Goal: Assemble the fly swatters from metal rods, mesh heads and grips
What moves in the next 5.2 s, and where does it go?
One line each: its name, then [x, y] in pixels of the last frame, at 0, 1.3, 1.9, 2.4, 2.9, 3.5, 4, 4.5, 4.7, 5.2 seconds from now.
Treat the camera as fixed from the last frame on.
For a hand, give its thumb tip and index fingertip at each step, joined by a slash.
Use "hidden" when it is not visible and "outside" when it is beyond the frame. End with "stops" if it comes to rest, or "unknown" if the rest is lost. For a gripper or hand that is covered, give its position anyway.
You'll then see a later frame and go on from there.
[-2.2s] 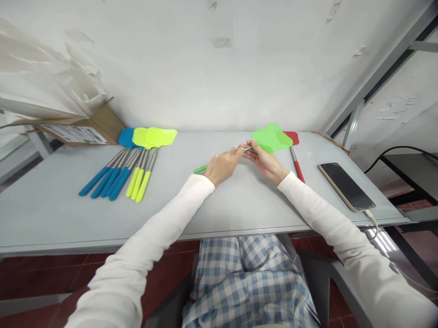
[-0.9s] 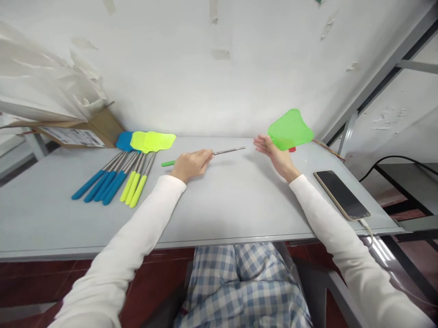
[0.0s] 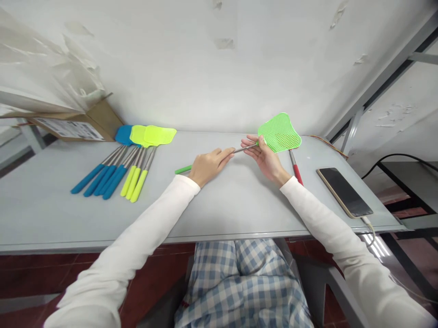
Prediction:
green mesh swatter head: [280, 133] [279, 131] [280, 132] [281, 128] [336, 122] [262, 147] [252, 153] [255, 155] [261, 149] [264, 145]
metal rod with green grip: [216, 158] [218, 161] [221, 160] [220, 158] [205, 153] [216, 161] [207, 158] [211, 165] [210, 161] [206, 159]
left hand: [231, 156]/[231, 150] [235, 157]/[233, 154] [239, 156]/[235, 156] [237, 154]/[234, 154] [220, 150]/[218, 151] [230, 157]/[227, 156] [222, 156]/[226, 151] [237, 170]/[237, 160] [235, 162]/[237, 158] [233, 157]/[234, 154]
right hand: [261, 134]/[247, 138] [256, 139]/[246, 143] [258, 137]/[254, 143] [258, 134]/[255, 140] [292, 122]/[288, 131] [254, 144]/[248, 152] [255, 149]/[257, 158] [253, 159]/[265, 145] [259, 151]/[264, 145] [265, 148]/[266, 135]

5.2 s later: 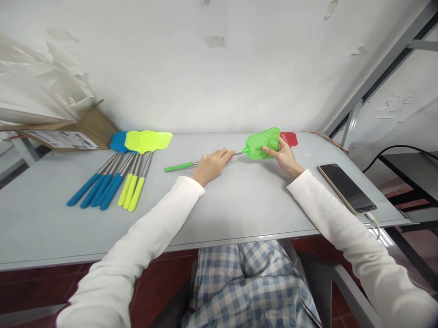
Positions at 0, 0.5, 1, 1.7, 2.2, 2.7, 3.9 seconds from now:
green mesh swatter head: [263, 144] [263, 145] [263, 146] [261, 148] [261, 149] [259, 140] [282, 133]
metal rod with green grip: [204, 162] [204, 162] [204, 163] [200, 166] [200, 170] [201, 168] [220, 169]
left hand: [232, 159]/[233, 155] [231, 159]/[233, 154] [231, 160]/[233, 156] [232, 160]/[234, 157] [234, 162]/[235, 161] [233, 155]/[232, 154] [241, 160]/[240, 158]
right hand: [263, 147]/[264, 134] [263, 148]/[264, 135] [263, 148]/[264, 139] [261, 151]/[260, 148] [260, 154]/[258, 152] [264, 144]/[268, 139] [267, 129]/[261, 144]

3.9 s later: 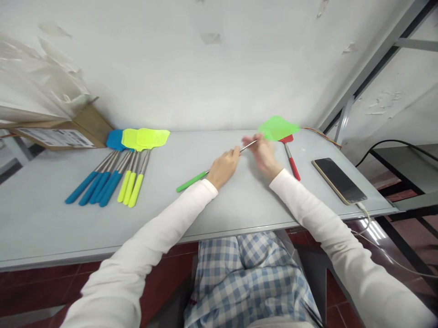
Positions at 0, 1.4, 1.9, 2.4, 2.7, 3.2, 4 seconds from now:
green mesh swatter head: [278, 128] [327, 108] [325, 110] [269, 130] [260, 124] [256, 125] [318, 102]
metal rod with green grip: [218, 165] [238, 137] [239, 131] [222, 144] [218, 153] [220, 156] [233, 145]
left hand: [239, 156]/[237, 154] [213, 148]/[208, 148] [198, 144]/[191, 147] [222, 148]/[212, 153] [227, 149]/[224, 149] [231, 151]/[226, 151] [204, 163]/[199, 166]
right hand: [263, 125]/[258, 140] [307, 106]/[301, 104] [323, 108]/[300, 106] [260, 125]/[243, 136] [246, 124]/[235, 137] [246, 118]/[243, 130] [300, 102]/[304, 103]

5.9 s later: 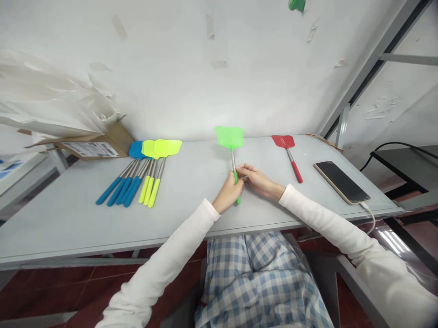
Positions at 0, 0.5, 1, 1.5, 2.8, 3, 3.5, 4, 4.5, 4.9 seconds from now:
green mesh swatter head: [230, 138] [259, 126] [265, 138] [265, 144] [280, 145] stops
metal rod with green grip: [235, 175] [273, 160] [282, 163] [289, 165] [287, 157] stops
yellow mesh swatter head: [168, 148] [168, 148] [168, 148] [175, 148] [265, 138] [267, 137] [266, 138] [272, 135] [287, 129] [294, 127]
metal rod with yellow grip: [157, 181] [157, 181] [157, 181] [162, 178] [224, 159] [227, 160] [227, 161] [225, 154] [226, 150] [229, 148]
right hand: [234, 170]/[238, 174] [263, 153]/[266, 154] [278, 157]/[277, 155] [285, 162]/[283, 159] [251, 137]/[241, 142] [253, 135]/[246, 141] [249, 140]/[243, 142] [256, 134]/[252, 138] [272, 126]/[268, 130] [284, 123]/[271, 128]

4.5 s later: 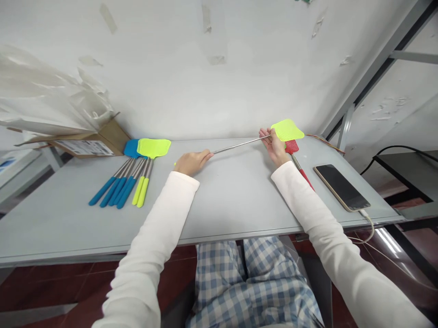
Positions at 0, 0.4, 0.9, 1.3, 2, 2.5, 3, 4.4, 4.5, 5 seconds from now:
yellow mesh swatter head: [287, 130] [295, 128] [287, 131] [286, 132] [285, 135] [266, 141] [267, 139] [273, 137] [274, 136] [285, 133]
metal rod with yellow grip: [223, 151] [226, 149] [225, 153] [224, 154] [224, 155] [219, 160] [222, 161] [228, 163] [228, 163] [230, 160]
left hand: [211, 156]/[207, 159] [210, 155]/[208, 159] [219, 157]/[214, 158] [218, 158]/[214, 160] [218, 159]/[214, 161] [228, 160]/[224, 158] [232, 159]/[226, 160] [240, 161]/[235, 161] [240, 160]/[235, 161] [235, 160]/[230, 161]
right hand: [272, 127]/[267, 130] [285, 124]/[271, 129] [278, 126]/[264, 134] [278, 126]/[265, 136] [280, 129]/[268, 134] [254, 136]/[246, 142] [252, 135]/[240, 144] [262, 131]/[254, 143] [263, 130]/[255, 142] [275, 127]/[268, 138]

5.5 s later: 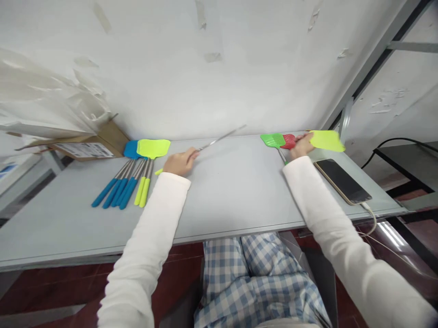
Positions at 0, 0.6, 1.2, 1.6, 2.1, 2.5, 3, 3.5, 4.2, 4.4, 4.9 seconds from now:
yellow mesh swatter head: [327, 140] [275, 128] [275, 128] [275, 126] [281, 125] [281, 130] [281, 126] [268, 121] [244, 135] [245, 135] [213, 89]
metal rod with yellow grip: [201, 149] [209, 155] [210, 156] [211, 157] [214, 156] [216, 157] [216, 155] [210, 155] [205, 164] [204, 163] [213, 157]
left hand: [202, 155]/[199, 156] [204, 159]/[203, 160] [204, 159]/[203, 161] [209, 159]/[207, 161] [211, 159]/[209, 161] [213, 159]/[211, 161] [215, 159]/[213, 161] [209, 158]/[208, 161] [219, 157]/[216, 158] [218, 157]/[215, 159] [218, 145]/[221, 151]
right hand: [306, 126]/[300, 135] [266, 121]/[255, 136] [269, 121]/[255, 135] [264, 124]/[255, 140] [272, 122]/[257, 136] [273, 122]/[259, 139] [269, 122]/[253, 135] [265, 125]/[262, 131] [236, 144]/[234, 146] [237, 144]/[234, 147] [230, 162]/[228, 155]

